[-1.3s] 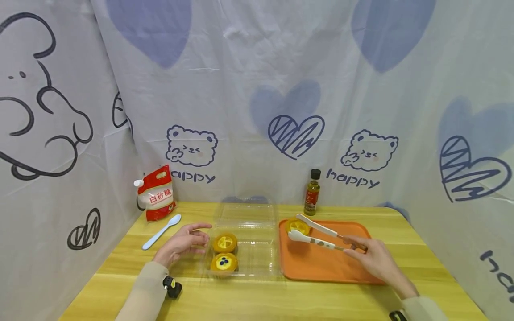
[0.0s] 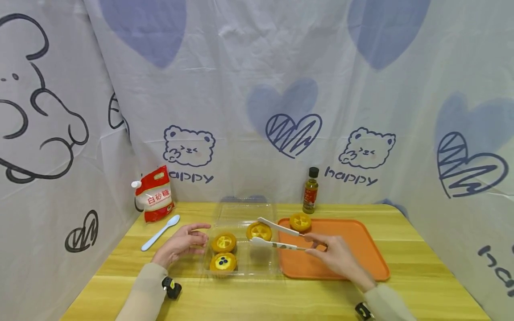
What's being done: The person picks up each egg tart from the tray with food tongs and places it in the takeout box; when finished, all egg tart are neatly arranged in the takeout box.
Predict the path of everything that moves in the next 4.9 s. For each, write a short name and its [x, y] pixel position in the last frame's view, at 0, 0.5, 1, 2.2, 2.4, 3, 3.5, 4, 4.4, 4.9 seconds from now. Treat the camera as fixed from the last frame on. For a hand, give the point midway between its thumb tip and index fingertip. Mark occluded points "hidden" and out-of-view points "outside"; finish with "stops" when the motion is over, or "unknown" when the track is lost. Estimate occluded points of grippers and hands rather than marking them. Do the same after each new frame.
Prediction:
white-tipped food tongs: [291, 240] [284, 241] [278, 240] [280, 241] [279, 241] [278, 242] [284, 237] [298, 231] [310, 229] [320, 230]
egg tart with yellow fruit: [259, 233] [254, 238] [249, 239] [251, 243] stops
right hand: [300, 240] [293, 240] [285, 238] [288, 236] [287, 237] [286, 239] [292, 235] [304, 230] [315, 228] [325, 228]

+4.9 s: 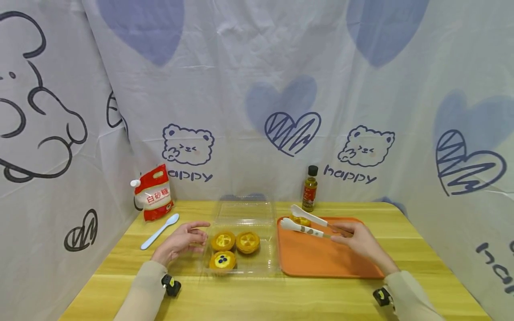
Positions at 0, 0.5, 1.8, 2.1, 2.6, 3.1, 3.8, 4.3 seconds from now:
white-tipped food tongs: [319, 228] [326, 227] [324, 227] [324, 227] [320, 224] [314, 223] [298, 228] [291, 240]
egg tart with yellow fruit: [300, 221] [300, 221] [299, 220] [298, 220] [292, 216] [284, 214] [265, 226] [260, 247]
right hand: [324, 226] [329, 225] [328, 226] [327, 226] [324, 224] [320, 222] [307, 226] [301, 233]

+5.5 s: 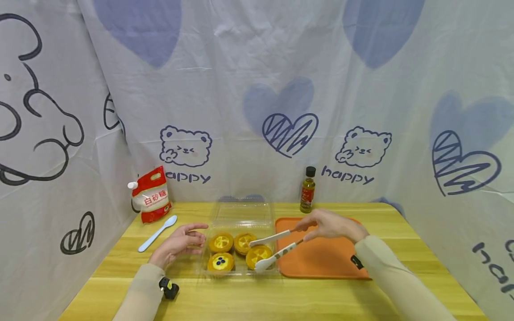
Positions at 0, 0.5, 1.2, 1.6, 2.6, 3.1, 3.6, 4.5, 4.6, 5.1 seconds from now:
white-tipped food tongs: [287, 243] [287, 242] [287, 240] [287, 242] [299, 236] [314, 236] [330, 233] [364, 228] [368, 228] [381, 227]
right hand: [295, 231] [293, 232] [295, 231] [296, 233] [308, 234] [320, 238] [335, 236] [367, 232] [370, 232] [380, 231]

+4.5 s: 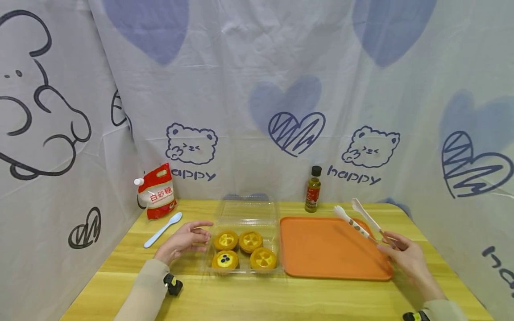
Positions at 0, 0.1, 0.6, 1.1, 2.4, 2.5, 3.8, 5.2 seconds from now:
white-tipped food tongs: [371, 229] [375, 229] [388, 229] [395, 234] [394, 241] stops
left hand: [211, 227] [211, 227] [211, 227] [211, 227] [211, 226] [211, 226] [209, 219] [219, 213]
right hand: [373, 233] [376, 233] [386, 232] [389, 240] [392, 247] [392, 248] [352, 236] [277, 218]

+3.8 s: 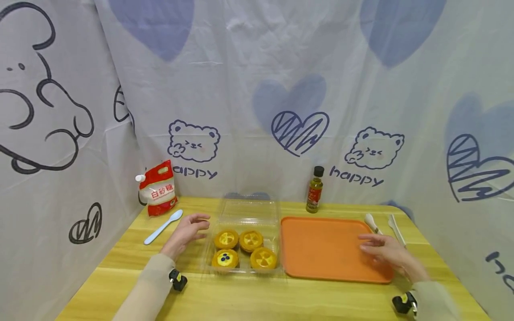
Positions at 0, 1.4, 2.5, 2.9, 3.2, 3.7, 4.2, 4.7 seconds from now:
clear plastic takeout box: [245, 246] [245, 246] [246, 240] [246, 239] [246, 239] [246, 234] stops
left hand: [210, 217] [219, 212] [216, 200] [213, 197] [213, 198] [213, 198] [213, 200] [211, 203]
right hand: [353, 238] [279, 218] [281, 201] [281, 201] [280, 203] [280, 203] [279, 205] [281, 207]

